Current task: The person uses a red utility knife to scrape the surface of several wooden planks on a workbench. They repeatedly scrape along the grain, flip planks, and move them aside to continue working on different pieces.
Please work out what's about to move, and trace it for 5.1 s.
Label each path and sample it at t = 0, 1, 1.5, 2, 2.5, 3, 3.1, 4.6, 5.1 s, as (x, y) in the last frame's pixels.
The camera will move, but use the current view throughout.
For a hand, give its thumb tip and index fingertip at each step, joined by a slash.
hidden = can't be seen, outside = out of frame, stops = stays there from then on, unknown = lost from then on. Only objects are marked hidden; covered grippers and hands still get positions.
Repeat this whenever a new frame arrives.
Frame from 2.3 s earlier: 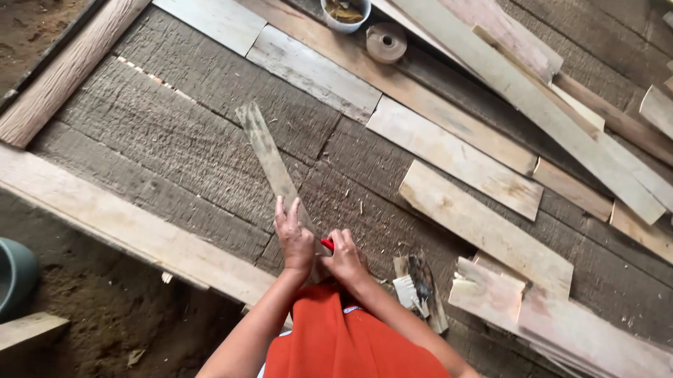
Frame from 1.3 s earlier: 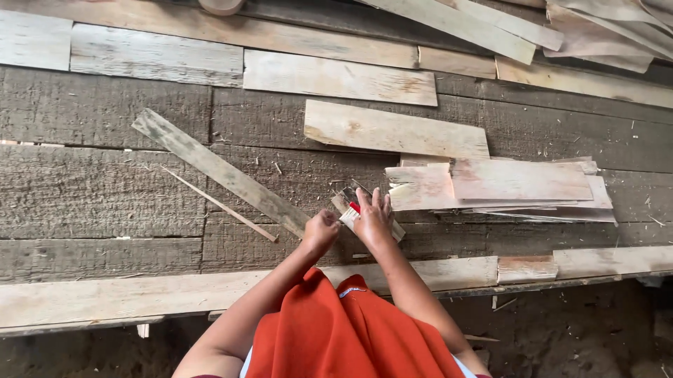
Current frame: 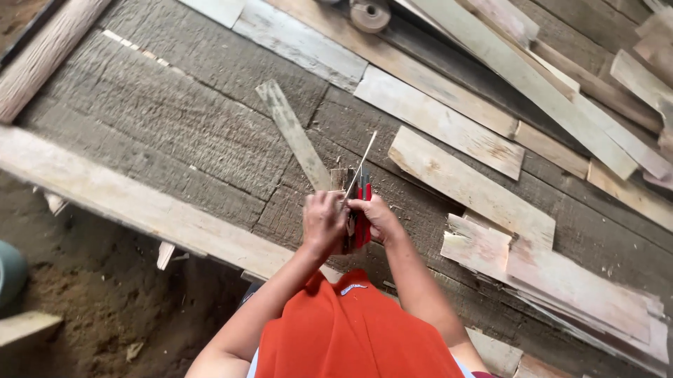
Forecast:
red utility knife: (367, 200) (511, 270) (501, 283) (521, 277) (543, 286) (562, 294) (567, 296) (500, 237) (508, 239)
bundle of wood scraps: (347, 210) (440, 261) (459, 320) (481, 315) stops
thin wood sliver: (360, 168) (453, 226) (498, 304) (486, 311) stops
stack of pinkish veneer sheets: (552, 283) (552, 283) (552, 283) (552, 279) (555, 276) (560, 276) (562, 277) (631, 324) (631, 324)
left hand: (344, 211)/(341, 199) (436, 257)/(440, 231) (447, 295)/(442, 294) (484, 279)/(522, 260) (504, 261)/(531, 254) (518, 260)/(537, 252) (523, 276)/(536, 258) (459, 199)/(435, 198) (453, 187)/(450, 194)
right hand: (344, 205)/(348, 200) (511, 254)/(531, 247) (492, 287)/(499, 281) (509, 279)/(516, 272) (529, 278)/(536, 276) (546, 281)/(553, 284) (553, 280)/(559, 285) (499, 247)/(499, 235) (505, 245)/(507, 237)

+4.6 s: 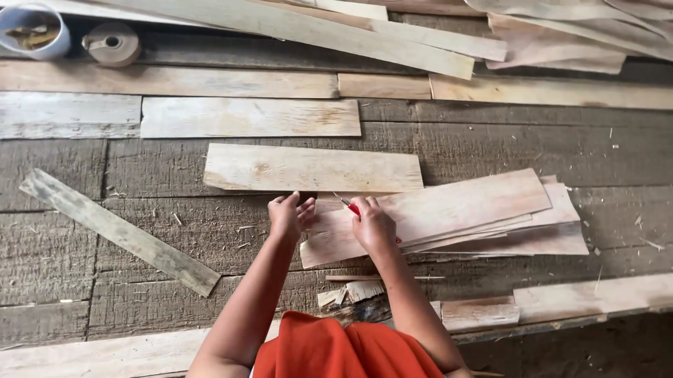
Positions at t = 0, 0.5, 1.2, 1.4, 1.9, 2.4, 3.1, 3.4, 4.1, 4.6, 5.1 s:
red utility knife: (353, 209) (360, 207) (380, 215) (364, 227) (328, 239) (356, 222) (318, 229) (259, 240) (237, 239) (248, 238) hidden
pale veneer plank with knot: (313, 169) (310, 168) (404, 217) (402, 220) (411, 216) (468, 218) (485, 219) stops
left hand: (297, 191)/(283, 198) (287, 181)/(290, 188) (372, 257)/(367, 265) (299, 206)/(295, 198) (321, 218)/(311, 213) (369, 229)/(374, 231) (302, 217)/(298, 200) (243, 225)/(241, 208) (230, 210)/(241, 205) (248, 153)/(259, 149) (231, 26)/(229, 28)
right hand: (357, 220)/(352, 206) (360, 215)/(358, 206) (382, 211)/(380, 203) (363, 230)/(367, 216) (327, 240)/(326, 228) (352, 225)/(354, 212) (322, 236)/(322, 224) (265, 255)/(269, 238) (247, 244)/(246, 223) (250, 179)/(253, 182) (251, 41)/(246, 12)

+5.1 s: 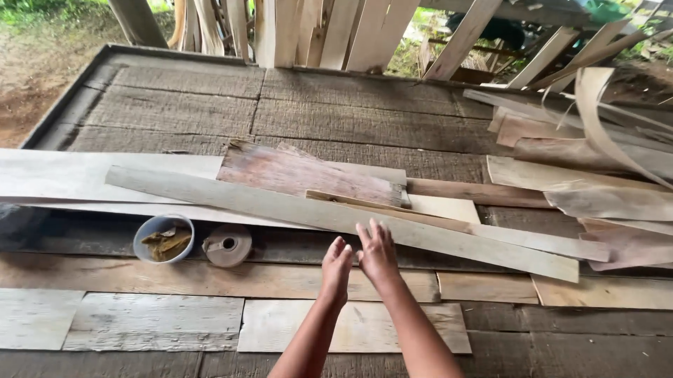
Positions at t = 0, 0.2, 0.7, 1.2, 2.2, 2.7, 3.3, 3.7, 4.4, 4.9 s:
long pale veneer strip: (339, 217) (339, 217) (338, 218) (348, 197) (377, 180) (449, 248) stops
wide reddish veneer sheet: (310, 176) (310, 176) (310, 176) (304, 192) (281, 236) (272, 357) outside outside outside outside
tan veneer sheets with brown stain: hidden hidden (299, 153) (302, 153) (279, 190) (262, 299) outside outside outside outside
left hand: (350, 245)/(340, 237) (347, 239)/(336, 234) (346, 240)/(340, 237) (328, 219)/(315, 219) (324, 270)/(315, 268) outside outside outside outside outside
right hand: (361, 251)/(359, 225) (360, 243)/(357, 200) (367, 237)/(361, 210) (361, 214)/(362, 185) (362, 206)/(362, 192) (325, 324)/(337, 328) outside outside outside outside

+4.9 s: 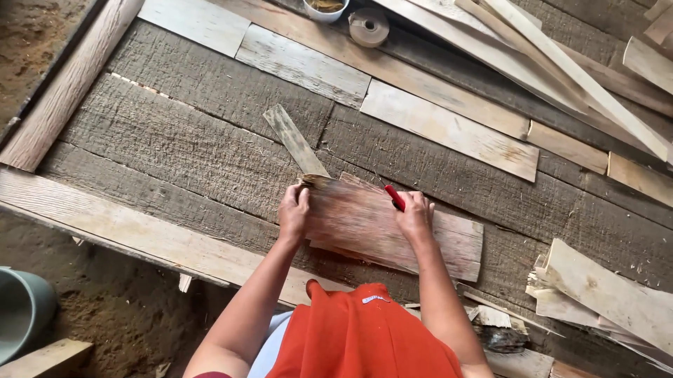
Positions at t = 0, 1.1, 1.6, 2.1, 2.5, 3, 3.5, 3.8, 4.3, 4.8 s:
red utility knife: (395, 197) (484, 153) (446, 186) (373, 202) (337, 194) (358, 166) (359, 141) (343, 199) (330, 215) (322, 218)
grey-green wooden straightedge: (296, 144) (296, 144) (296, 144) (296, 144) (303, 150) (327, 146) (327, 96) (323, 177) (323, 193) (325, 183)
wide reddish veneer sheet: (391, 226) (416, 144) (371, 167) (255, 186) (203, 161) (197, 160) (220, 168) (210, 169) stops
left hand: (308, 191)/(308, 187) (365, 183)/(376, 174) (332, 169)/(342, 156) (324, 211)/(323, 159) (274, 208)/(290, 177) (256, 211)/(281, 185) (301, 207)/(308, 189) (303, 202)/(310, 177) (316, 195)/(323, 169) (319, 198)/(323, 170)
right hand: (395, 208)/(397, 198) (458, 159)/(465, 159) (431, 176)/(438, 170) (352, 192)/(359, 195) (332, 203)/(342, 192) (342, 180)/(352, 181) (328, 149)/(339, 149) (331, 205)/(343, 202) (320, 226)/(332, 222) (314, 231)/(330, 226)

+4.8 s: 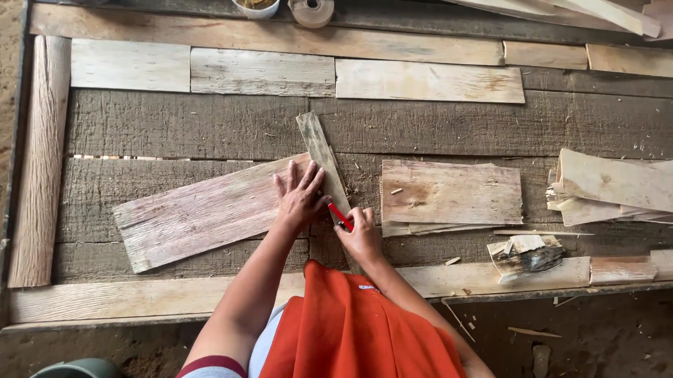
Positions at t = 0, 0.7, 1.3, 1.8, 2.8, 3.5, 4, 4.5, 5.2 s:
red utility knife: (340, 216) (369, 185) (359, 167) (354, 171) (338, 162) (343, 183) (352, 190) (361, 197) hidden
grey-green wooden straightedge: (330, 184) (327, 175) (323, 152) (321, 152) (315, 145) (318, 144) (324, 154) (325, 153) (311, 138)
right hand: (337, 231)/(350, 221) (354, 192)/(363, 196) (347, 179)/(357, 174) (348, 192)/(355, 173) (335, 179)/(339, 150) (341, 201)/(344, 174) (351, 227)/(357, 201) (361, 212)/(362, 181) (335, 184)/(335, 159)

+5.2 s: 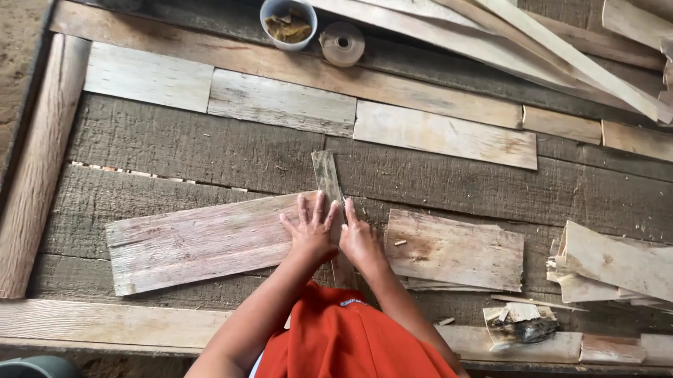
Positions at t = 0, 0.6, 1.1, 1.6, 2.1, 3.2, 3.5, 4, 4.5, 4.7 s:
right hand: (341, 229)/(344, 203) (349, 263)/(352, 236) (351, 247)/(357, 214) (343, 222)/(346, 191) (349, 266)/(356, 232) (346, 238)/(348, 210) (355, 242)/(357, 211) (344, 222)/(345, 196) (360, 234)/(362, 207) (345, 219)/(346, 189)

